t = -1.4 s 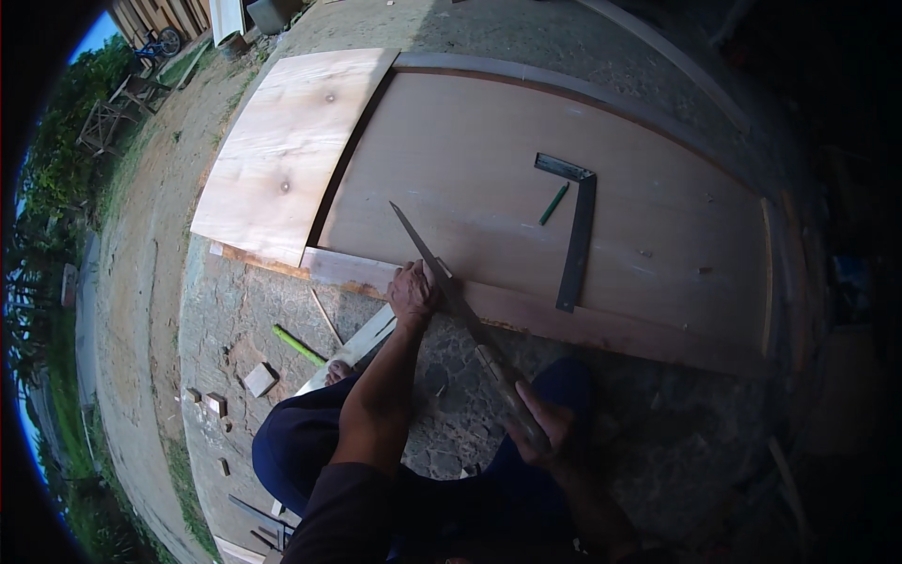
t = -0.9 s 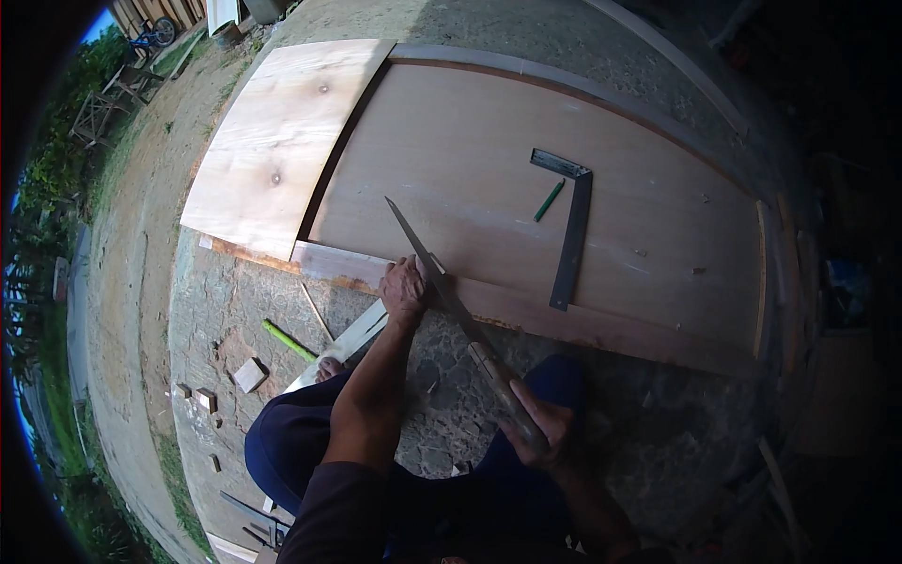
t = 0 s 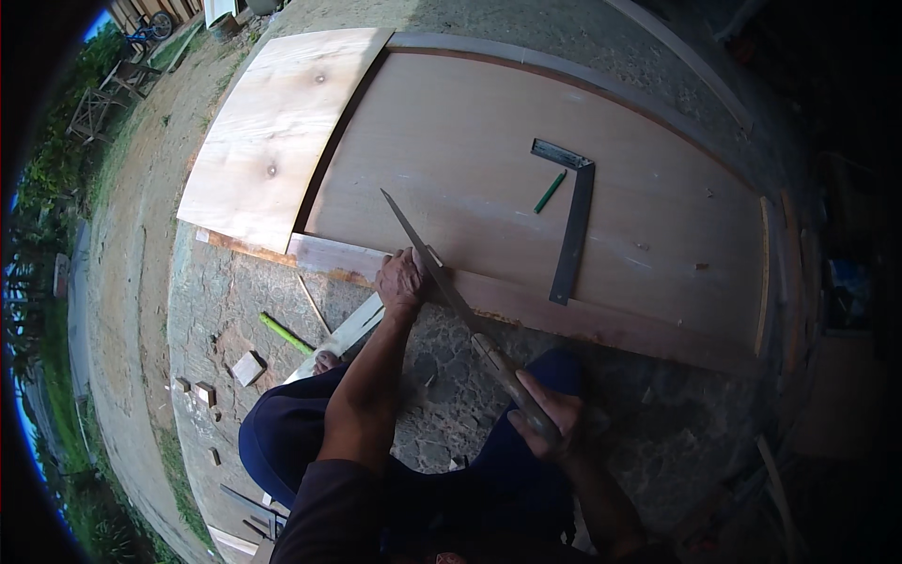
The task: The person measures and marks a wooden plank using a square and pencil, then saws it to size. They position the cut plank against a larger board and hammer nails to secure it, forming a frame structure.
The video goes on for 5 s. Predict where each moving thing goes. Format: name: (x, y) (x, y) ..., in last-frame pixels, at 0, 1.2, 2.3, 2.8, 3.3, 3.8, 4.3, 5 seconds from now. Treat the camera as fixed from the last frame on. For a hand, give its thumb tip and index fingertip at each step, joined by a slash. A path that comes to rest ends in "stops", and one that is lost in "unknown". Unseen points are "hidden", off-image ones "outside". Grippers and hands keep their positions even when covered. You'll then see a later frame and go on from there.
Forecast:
hand saw with wooden handle: (468, 316) (448, 280) (463, 310) (449, 276) (446, 272) (462, 301) (471, 315) (454, 289)
right hand: (512, 419)/(522, 374) (492, 383)/(498, 338) (503, 399)/(512, 358) (494, 375)/(496, 335) (488, 366)/(495, 324) (506, 395)/(514, 357) (511, 404)/(518, 368) (502, 383)/(507, 347)

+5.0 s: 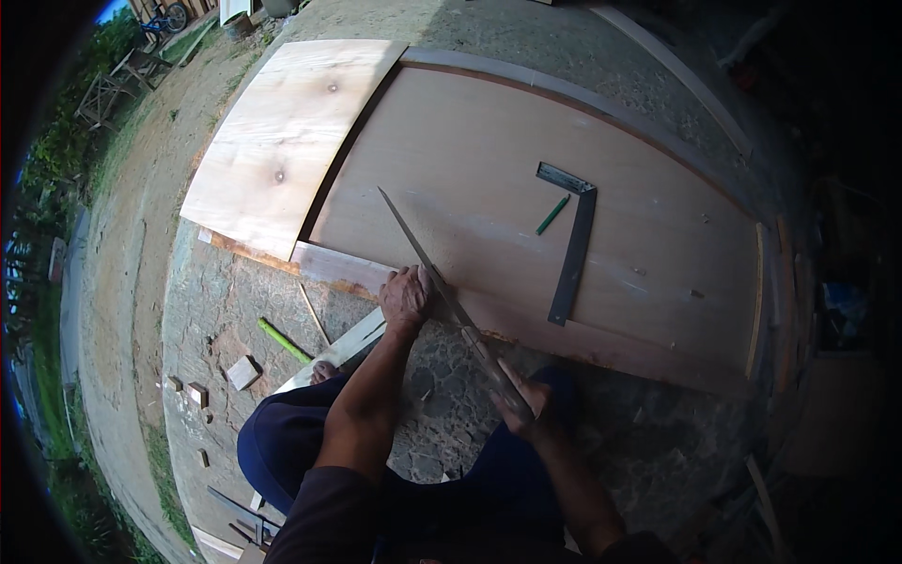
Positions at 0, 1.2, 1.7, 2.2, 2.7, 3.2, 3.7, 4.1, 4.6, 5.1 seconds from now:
hand saw with wooden handle: (455, 306) (456, 294) (466, 331) (480, 347) (467, 325) (464, 319) (480, 339) (481, 341) (487, 348) (530, 300)
right hand: (498, 399)/(505, 364) (492, 385)/(498, 351) (505, 414)/(512, 381) (517, 435)/(528, 404) (510, 417)/(515, 385) (509, 413)/(515, 378) (517, 427)/(524, 395) (521, 430)/(529, 399) (521, 436)/(530, 404) (541, 422)/(556, 401)

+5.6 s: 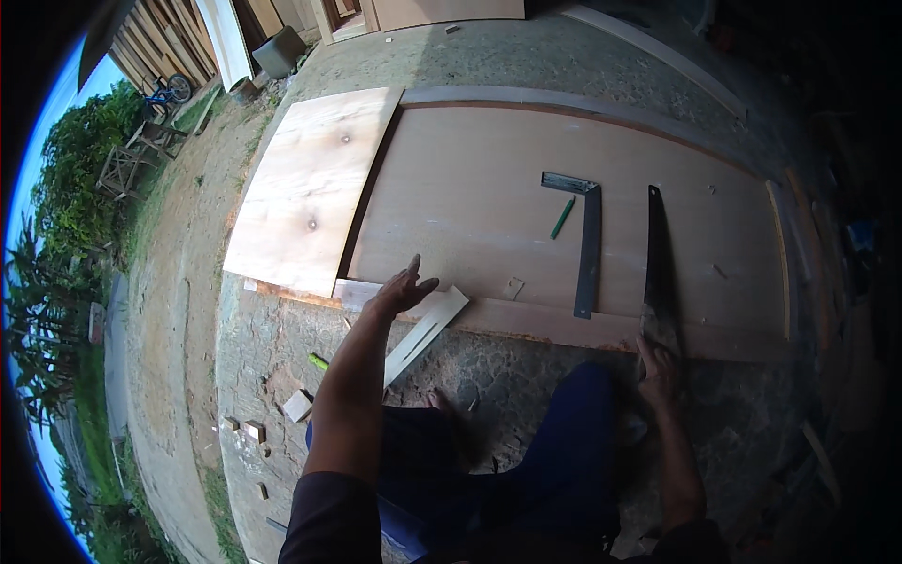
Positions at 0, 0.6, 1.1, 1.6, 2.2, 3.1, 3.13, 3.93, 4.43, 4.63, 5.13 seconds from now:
pale wooden plank with green edge: (409, 345) (375, 344) (393, 206) (422, 210) (408, 196) (403, 198) (402, 196) (405, 198) (401, 199) (408, 196) (402, 201)
hammer with green handle: (320, 362) (320, 362) (320, 362) (320, 362) (320, 362) (320, 362) (320, 362) (320, 362) (321, 358) (337, 347) (362, 335)
left hand: (428, 283)/(413, 263) (371, 379)/(368, 359) (412, 197)/(379, 193) (389, 259)/(390, 254) (385, 265)/(390, 258) (386, 294)/(388, 268) (386, 296)/(388, 270) (398, 289)/(392, 273) (391, 294)/(388, 273) (398, 289)/(400, 260) (403, 263)/(408, 258)
right hand: (646, 366)/(640, 336) (605, 389)/(609, 357) (424, 321)/(447, 280) (427, 246)/(441, 229) (419, 219)/(433, 208) (390, 298)/(405, 260) (390, 302)/(401, 264) (375, 395)/(357, 387) (367, 395)/(366, 388) (392, 387)/(394, 384) (442, 364)/(429, 355)

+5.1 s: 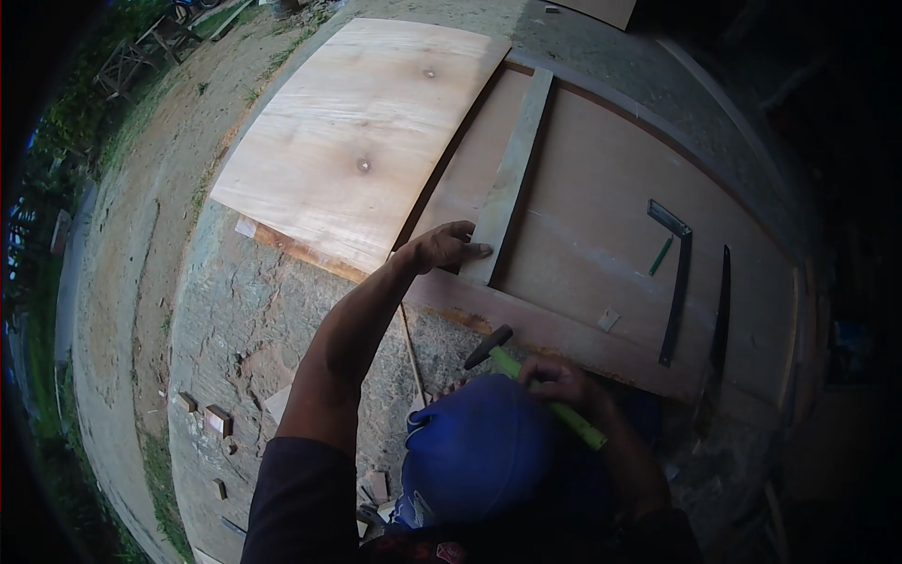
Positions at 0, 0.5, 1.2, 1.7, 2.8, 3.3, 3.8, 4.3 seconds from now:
pale wooden plank with green edge: (513, 172) (511, 174) (513, 173) (513, 172) (513, 172) (517, 160) (514, 155) (514, 153)
hammer with green handle: (528, 381) (492, 341) (484, 323) (482, 277) (494, 288) (537, 268) (576, 107) (548, 57)
left hand: (490, 251)/(485, 243) (490, 250)/(485, 244) (493, 251)/(484, 244) (443, 198)/(461, 210) (443, 200)/(461, 213) (501, 255)/(465, 205) (495, 278)/(492, 225) (494, 287)/(489, 239)
right hand: (530, 395)/(510, 380) (510, 343)/(484, 319) (506, 340)/(482, 312) (504, 302)/(487, 259) (508, 319)/(499, 281) (531, 286)/(540, 260) (579, 134)/(584, 113) (562, 85)/(562, 68)

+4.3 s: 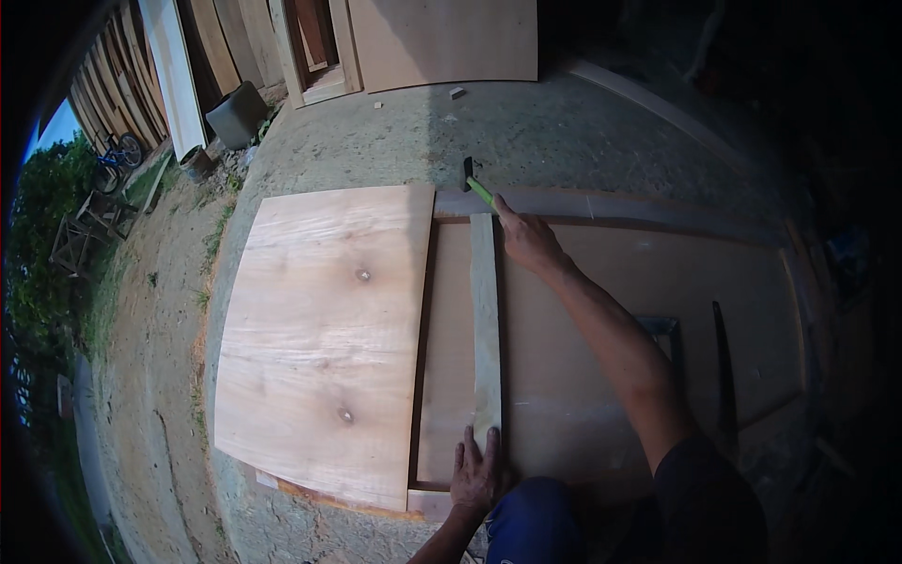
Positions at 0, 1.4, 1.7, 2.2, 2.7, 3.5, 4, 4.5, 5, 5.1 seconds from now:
pale wooden plank with green edge: (486, 338) (496, 331) (495, 331) (493, 329) (493, 329) (494, 333) (505, 344) (504, 369) stops
hammer with green handle: (485, 196) (497, 196) (504, 208) (514, 210) (503, 217) (505, 219) (534, 273) (518, 493) stops
left hand: (509, 468)/(490, 430) (511, 467)/(500, 431) (509, 465)/(499, 431) (513, 466)/(499, 430) (510, 466)/(497, 430) (502, 466)/(499, 431) (516, 457)/(504, 426) (478, 472)/(459, 442) (459, 467)/(449, 438) (458, 464)/(446, 434)
right hand: (510, 228)/(503, 202) (520, 230)/(510, 203) (529, 248)/(522, 215) (534, 252)/(530, 218) (529, 254)/(520, 225) (530, 255)/(523, 226) (543, 304)/(541, 285) (552, 504)/(531, 488) (546, 506)/(525, 487) (542, 509)/(524, 489)

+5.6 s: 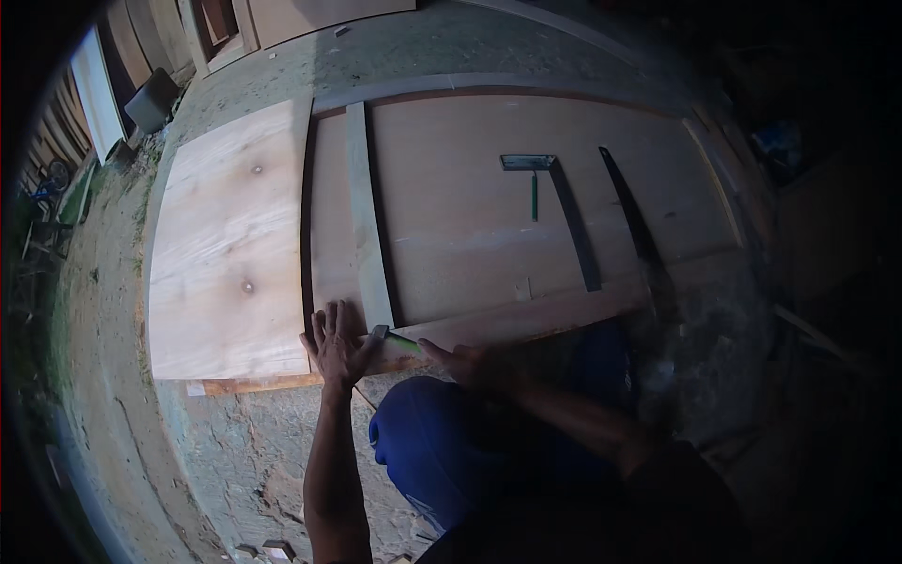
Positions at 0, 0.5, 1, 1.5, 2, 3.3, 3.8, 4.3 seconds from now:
hammer with green handle: (406, 344) (659, 353) (674, 412) (677, 400) (684, 412) stops
left hand: (379, 334)/(338, 303) (332, 322)/(306, 298) (335, 344)/(319, 314) (344, 243)/(318, 193) (618, 376)/(637, 365) (604, 338)/(611, 321) (596, 348)/(604, 323) (601, 357)/(611, 328)
right hand: (442, 379)/(426, 339) (634, 379)/(660, 358) (660, 410)/(662, 408) (664, 414)/(679, 402) (649, 374)/(654, 365) (648, 366)/(654, 356) (679, 314)/(680, 307) (700, 303)/(700, 301)

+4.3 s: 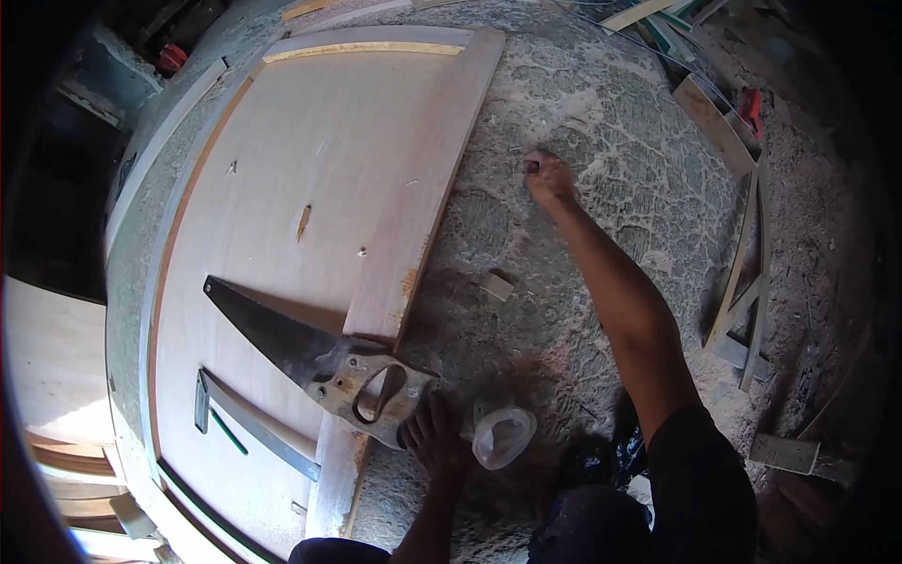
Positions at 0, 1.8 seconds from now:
left hand: (457, 423)/(430, 394) (597, 301)/(567, 242)
right hand: (529, 166)/(530, 160) (678, 240)/(681, 221)

